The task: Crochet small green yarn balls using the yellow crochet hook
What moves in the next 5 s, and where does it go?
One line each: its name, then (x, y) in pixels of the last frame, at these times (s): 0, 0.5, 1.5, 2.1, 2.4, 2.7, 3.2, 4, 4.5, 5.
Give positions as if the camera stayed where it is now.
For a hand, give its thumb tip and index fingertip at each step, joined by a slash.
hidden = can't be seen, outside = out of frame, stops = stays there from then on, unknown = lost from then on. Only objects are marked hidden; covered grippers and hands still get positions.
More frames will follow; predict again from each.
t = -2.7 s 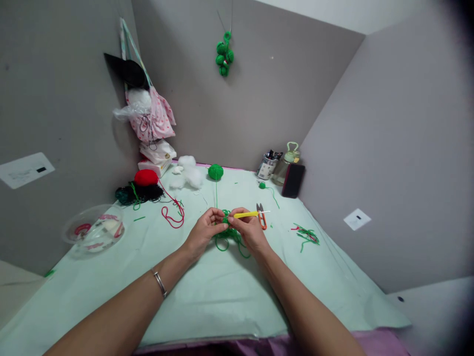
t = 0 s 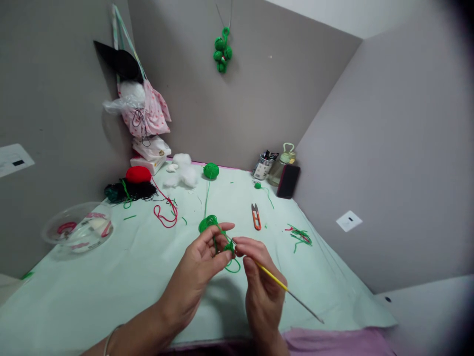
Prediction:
yellow crochet hook: (273, 277) (273, 268) (272, 264) (273, 260) (282, 272) (285, 286) (266, 309) (269, 281) (277, 267) (275, 260)
small green crochet piece: (230, 247) (230, 251) (231, 257) (230, 259) (228, 260) (227, 258) (225, 257) (230, 265) stops
left hand: (236, 250)/(232, 227) (232, 251)/(232, 230) (235, 252)/(233, 233) (230, 247)/(234, 237) (227, 248)/(231, 235) (226, 250)/(228, 236) (228, 258)/(228, 239) (233, 260)/(231, 235) (231, 255)/(234, 237) (232, 261)/(232, 239)
right hand: (245, 254)/(235, 249) (248, 254)/(239, 250) (252, 255)/(243, 253) (259, 254)/(246, 258) (259, 264)/(244, 265) (257, 271)/(242, 269) (239, 279)/(227, 269) (239, 266)/(229, 262) (256, 258)/(245, 260) (257, 253)/(246, 258)

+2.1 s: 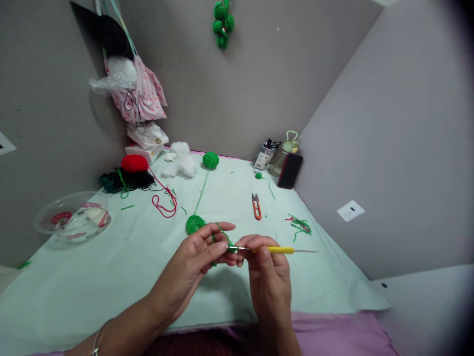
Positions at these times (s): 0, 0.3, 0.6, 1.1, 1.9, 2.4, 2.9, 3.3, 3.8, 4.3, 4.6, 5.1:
yellow crochet hook: (277, 250) (286, 262) (289, 277) (270, 299) (273, 272) (281, 257) (279, 250) (288, 277) (252, 316) (262, 295) (281, 258) (273, 255)
left hand: (232, 237)/(236, 227) (229, 238)/(232, 225) (228, 240)/(230, 226) (230, 248)/(230, 229) (236, 251)/(233, 225) (233, 246)/(236, 227) (234, 252)/(234, 229) (232, 252)/(232, 231) (232, 249)/(233, 227) (233, 250)/(231, 225) (229, 243)/(231, 230) (234, 250)/(233, 228)
right hand: (262, 245)/(249, 248) (262, 254)/(247, 256) (260, 261)/(245, 260) (241, 269)/(229, 260) (241, 256)/(232, 252) (258, 248)/(248, 250) (260, 244)/(248, 249) (259, 263)/(244, 262) (238, 270)/(225, 259) (236, 263)/(226, 255) (253, 250)/(243, 252) (249, 248)/(239, 248)

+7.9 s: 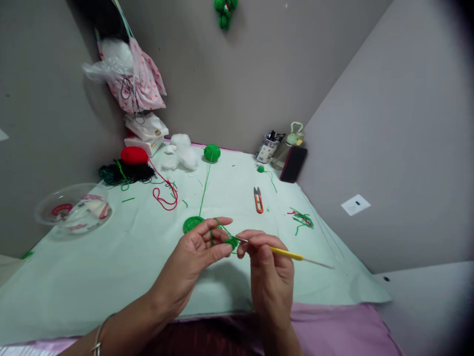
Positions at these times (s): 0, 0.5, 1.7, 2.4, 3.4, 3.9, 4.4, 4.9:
yellow crochet hook: (284, 253) (283, 244) (290, 262) (246, 297) (287, 253) (272, 312) (292, 261) (283, 271)
right hand: (261, 244)/(250, 245) (267, 239)/(255, 245) (262, 249)/(249, 247) (238, 254)/(230, 243) (265, 246)/(251, 251) (244, 272)/(228, 262) (264, 252)/(250, 251) (252, 251)/(240, 245)

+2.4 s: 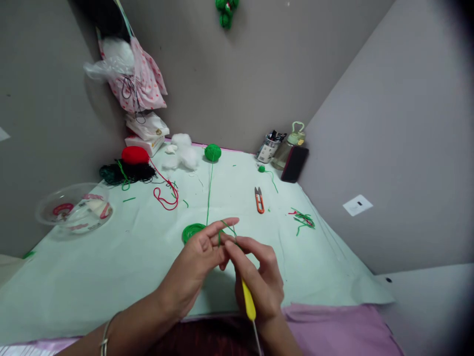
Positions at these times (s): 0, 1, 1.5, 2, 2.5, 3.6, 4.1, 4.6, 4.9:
yellow crochet hook: (248, 299) (290, 254) (275, 315) (294, 263) (285, 273) hidden (234, 195) (233, 199) (234, 200)
small green crochet piece: hidden (231, 251) (228, 248) (230, 247) (232, 245) hidden (220, 203) (220, 207) (220, 208)
loose pile of green yarn: (193, 233) (193, 233) (193, 233) (193, 233) (193, 233) (193, 201) (192, 199) stops
left hand: (237, 240)/(237, 220) (232, 241)/(235, 223) (231, 248)/(231, 222) (233, 242)/(235, 220) (235, 236)/(239, 222) (211, 126)/(204, 140) (193, 166)/(191, 181) (205, 190)/(205, 198) (203, 190)/(203, 197)
right hand: (240, 255)/(232, 244) (267, 247)/(253, 252) (246, 273)/(230, 264) (266, 253)/(252, 252) (253, 252)/(241, 246) unknown

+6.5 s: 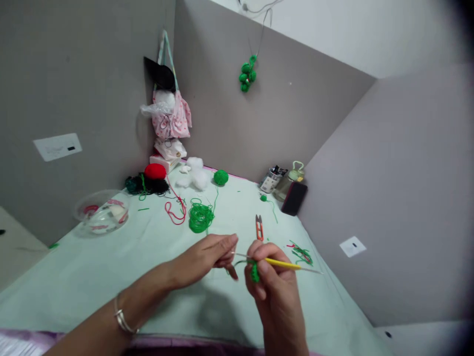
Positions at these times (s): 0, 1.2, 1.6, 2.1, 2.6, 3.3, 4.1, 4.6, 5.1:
yellow crochet hook: (280, 264) (254, 285) (262, 270) (270, 272) (281, 271) (280, 306) (276, 280) (283, 278) (271, 314)
small green crochet piece: (255, 272) (231, 256) (236, 259) (233, 261) (232, 262) (231, 262) (234, 266) (233, 268) (230, 264)
left hand: (238, 227)/(220, 253) (237, 251)/(234, 238) (240, 254)/(240, 239) (236, 252)/(237, 242) (235, 253)/(234, 242) (235, 260)/(232, 237) (237, 257)/(234, 238) (237, 259)/(236, 238) (235, 265)/(234, 239)
right hand: (262, 259)/(258, 261) (237, 262)/(236, 262) (238, 258)/(239, 257) (245, 259)/(241, 257) (260, 264)/(248, 267) (252, 283)/(240, 278) (251, 266)/(243, 268) (261, 270)/(249, 271) (242, 283)/(233, 275)

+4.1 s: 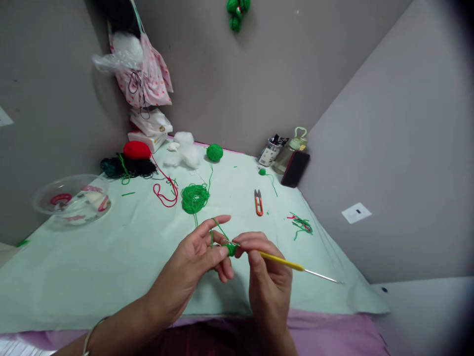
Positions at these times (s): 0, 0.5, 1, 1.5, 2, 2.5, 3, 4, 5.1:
yellow crochet hook: (280, 261) (290, 258) (277, 300) (286, 264) (266, 279) (275, 256) (288, 269) (279, 258) (277, 243)
left hand: (233, 240)/(230, 217) (233, 242)/(232, 218) (232, 248)/(229, 219) (231, 239)/(232, 221) (236, 242)/(235, 222) (236, 245)/(237, 224) (231, 242)/(232, 224) (234, 243)/(236, 224) (230, 241)/(236, 232)
right hand: (251, 248)/(241, 251) (263, 251)/(248, 254) (240, 267)/(229, 261) (259, 253)/(246, 253) (238, 252)/(229, 246) (248, 243)/(240, 243) (257, 255)/(243, 255) (252, 245)/(241, 249) (259, 239)/(248, 245)

